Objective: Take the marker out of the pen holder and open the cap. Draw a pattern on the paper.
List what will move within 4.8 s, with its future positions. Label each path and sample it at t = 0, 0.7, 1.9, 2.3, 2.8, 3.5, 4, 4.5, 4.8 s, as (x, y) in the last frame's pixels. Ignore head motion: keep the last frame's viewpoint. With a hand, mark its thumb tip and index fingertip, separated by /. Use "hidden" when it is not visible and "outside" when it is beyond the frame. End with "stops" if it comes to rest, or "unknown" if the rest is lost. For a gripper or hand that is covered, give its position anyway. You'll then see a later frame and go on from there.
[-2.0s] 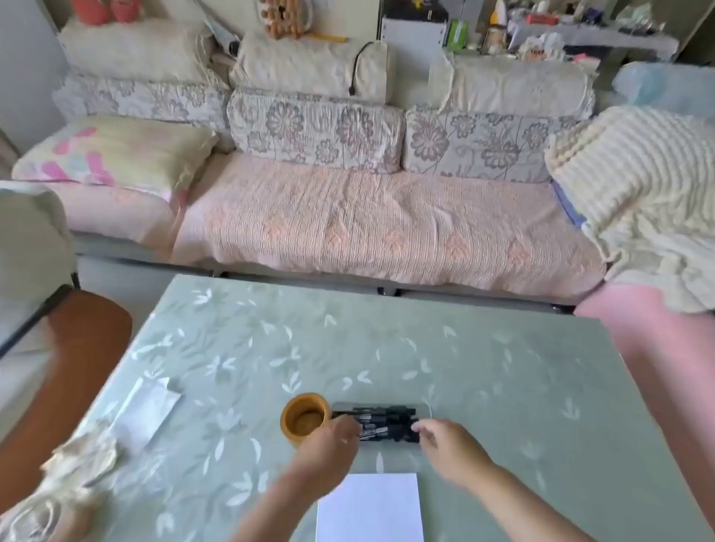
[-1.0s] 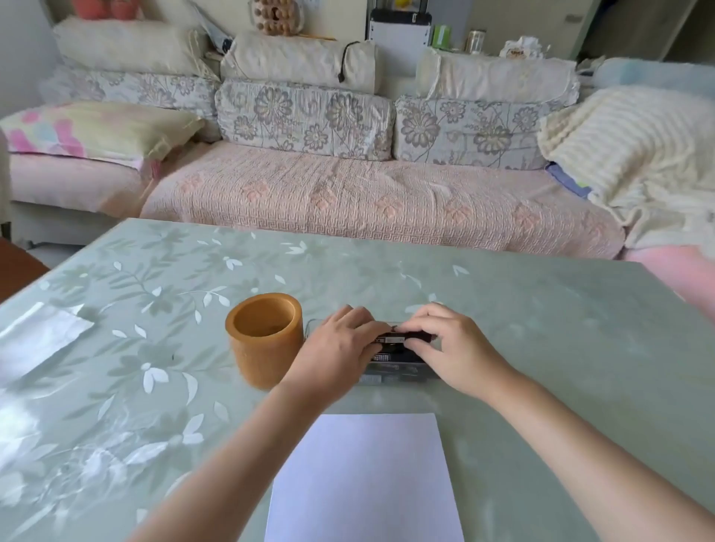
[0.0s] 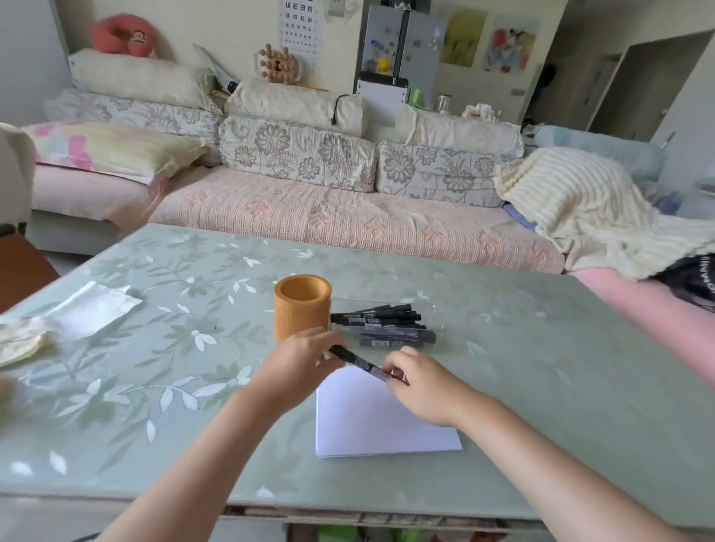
black marker: (371, 368) (368, 359) (359, 370) (359, 357) (363, 361) (357, 368) stops
black marker cap: (341, 352) (353, 353) (305, 364) (286, 366) stops
left hand: (341, 359)/(347, 349) (355, 358)/(354, 363) (311, 374)/(317, 360) (342, 418)/(341, 406) (337, 424)/(335, 401) (337, 421)/(331, 397) stops
right hand: (389, 373)/(381, 371) (368, 364)/(363, 357) (373, 375)/(345, 357) (343, 361)/(347, 344) (334, 366)/(345, 367) (328, 372)/(342, 375) (331, 378)/(344, 377) stops

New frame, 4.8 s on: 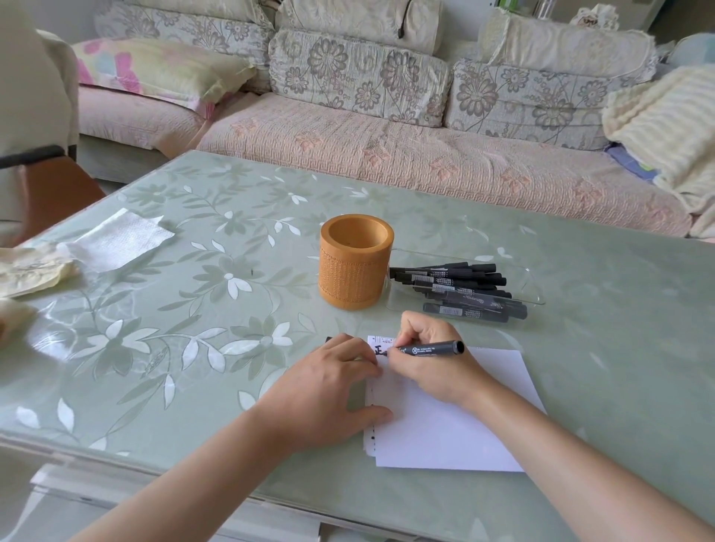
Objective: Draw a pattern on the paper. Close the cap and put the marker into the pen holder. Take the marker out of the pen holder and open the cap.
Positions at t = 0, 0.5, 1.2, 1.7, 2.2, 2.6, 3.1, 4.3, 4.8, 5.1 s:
black marker: (426, 349) (437, 321) (422, 324) (409, 339) (392, 338) (421, 253) (361, 237) (343, 240) stops
black marker: hidden hidden hidden hidden hidden hidden hidden (431, 275) (420, 341) (411, 321)
black marker cap: (330, 339) (346, 331) (366, 321) (376, 338) (364, 337) (392, 228) (351, 205) (334, 230) stops
left hand: (392, 415)/(383, 378) (375, 355)/(376, 344) (360, 323)/(363, 319) (379, 334)/(384, 337) (368, 335)/(372, 340) (382, 348)/(374, 319) (384, 371)/(380, 325) (390, 368)/(383, 326) (396, 341)/(402, 333) (374, 320)/(378, 315)
right hand: (390, 351)/(408, 350) (407, 317)/(396, 309) (418, 327)/(409, 317) (403, 351)/(399, 333) (384, 331)/(378, 336) (415, 251)/(403, 247) (357, 234)/(357, 228) (411, 274)/(409, 264) (421, 345)/(411, 319) (426, 331)/(431, 318)

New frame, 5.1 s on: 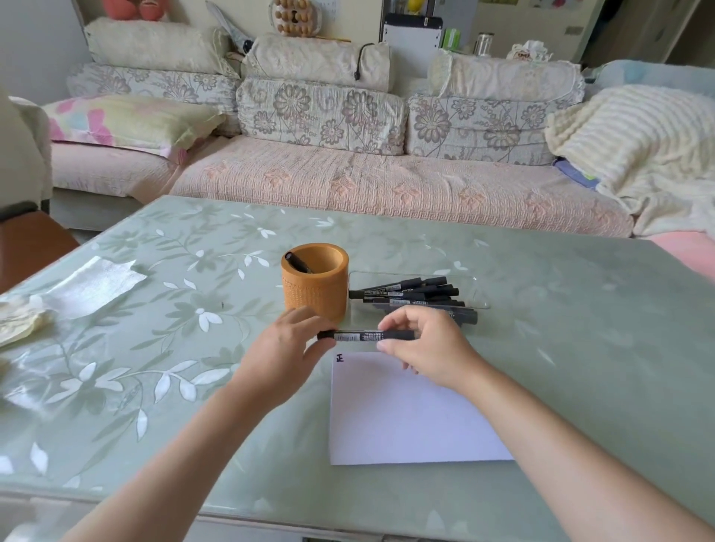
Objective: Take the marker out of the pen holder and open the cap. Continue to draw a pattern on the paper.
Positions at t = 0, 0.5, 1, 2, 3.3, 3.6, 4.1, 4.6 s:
black marker: (366, 335) (390, 328) (371, 348) (392, 324) (386, 351) (382, 354) stops
black marker cap: (402, 334) (363, 312) (346, 347) (306, 344) (315, 344) stops
left hand: (333, 338)/(336, 333) (339, 332)/(334, 328) (346, 348)/(349, 348) (309, 344)/(316, 337) (341, 401)/(348, 380) stops
right hand: (380, 343)/(382, 331) (375, 321)/(368, 321) (367, 348)/(358, 349) (388, 325)/(374, 308) (353, 358)/(367, 360) (351, 358)/(363, 362) (354, 363)/(368, 364) (353, 365)/(367, 366)

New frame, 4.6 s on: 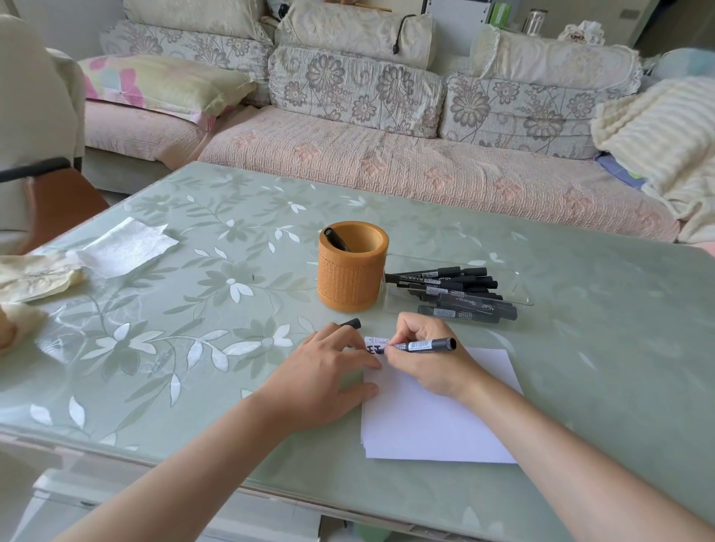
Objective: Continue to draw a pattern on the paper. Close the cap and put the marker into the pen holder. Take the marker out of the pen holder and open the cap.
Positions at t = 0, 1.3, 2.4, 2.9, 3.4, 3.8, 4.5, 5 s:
black marker: (419, 346) (412, 323) (390, 332) (414, 279) (357, 237) (339, 243) stops
black marker: hidden hidden hidden hidden hidden hidden (421, 275) (420, 323)
black marker cap: (351, 325) (350, 326) (360, 328) (385, 265) (353, 208) (331, 234) stops
left hand: (377, 384)/(381, 365) (347, 329)/(349, 321) (363, 328)/(370, 330) (373, 348)/(368, 322) (379, 361)/(374, 326) (381, 354)/(375, 324) (381, 360)/(376, 331) (382, 323)/(385, 296)
right hand: (388, 350)/(403, 352) (407, 330)/(409, 314) (388, 337)/(387, 341) (409, 277)/(395, 271) (351, 234)/(357, 231) (406, 246)/(393, 244) (407, 267)/(411, 268) (419, 324)/(401, 309)

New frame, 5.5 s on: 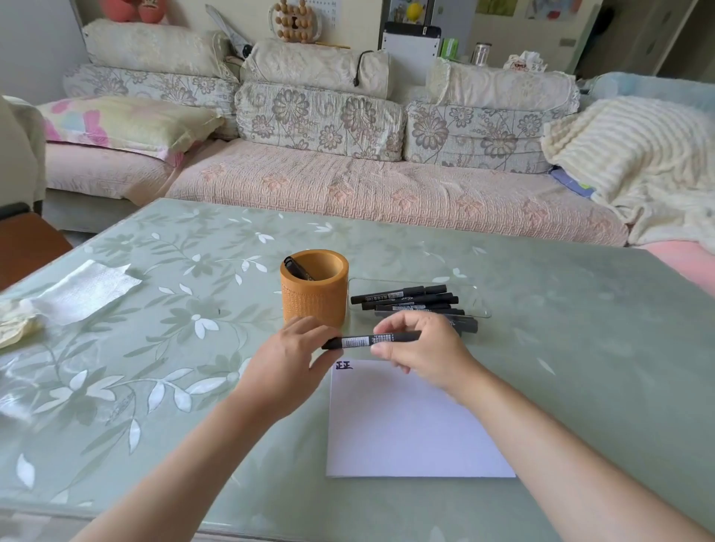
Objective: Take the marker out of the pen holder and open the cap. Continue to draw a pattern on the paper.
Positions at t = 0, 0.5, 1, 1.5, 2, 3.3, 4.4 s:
black marker: (372, 340) (383, 334) (369, 354) (364, 353) (384, 333) (393, 360) (392, 364)
black marker cap: (408, 335) (358, 321) (342, 352) (337, 350) (316, 349) stops
left hand: (340, 348)/(340, 344) (339, 337)/(341, 301) (347, 352)/(344, 357) (339, 350)/(341, 352) (315, 349)/(322, 335) (349, 410)/(347, 389) (349, 410)/(347, 390)
right hand: (371, 350)/(377, 336) (372, 335)/(362, 332) (363, 354)/(355, 350) (358, 351)/(366, 363) (387, 335)/(369, 308) (361, 363)/(374, 366) (361, 367)/(376, 371)

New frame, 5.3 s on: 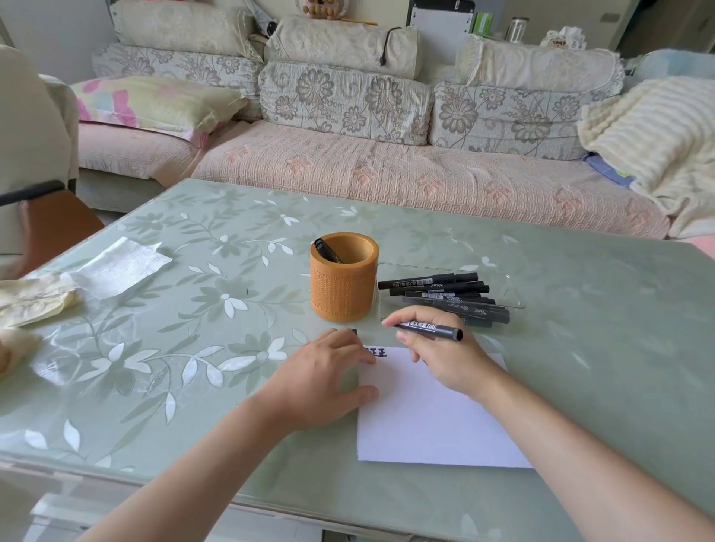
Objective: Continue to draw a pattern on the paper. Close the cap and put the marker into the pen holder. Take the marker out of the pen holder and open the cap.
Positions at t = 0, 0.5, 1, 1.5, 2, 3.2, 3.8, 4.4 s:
black marker: (425, 329) (417, 348) (409, 327) (396, 340) (391, 332) (338, 252) stops
black marker: hidden hidden hidden hidden hidden hidden (414, 284) (419, 337)
black marker cap: (352, 332) (347, 336) (350, 328) (363, 338) (363, 330) (332, 242) stops
left hand: (376, 387)/(376, 362) (345, 338)/(346, 328) (344, 334)/(355, 323) (360, 337)/(369, 336) (363, 327)/(370, 326) (382, 365)/(373, 336) (382, 366)/(373, 338) (382, 339)/(381, 317)
right hand: (401, 330)/(386, 325) (415, 333)/(400, 339) (408, 326)/(400, 321) (392, 349)/(388, 336) (391, 333)/(384, 335) (384, 250)/(374, 245) (412, 289)/(411, 288) (415, 338)/(390, 325)

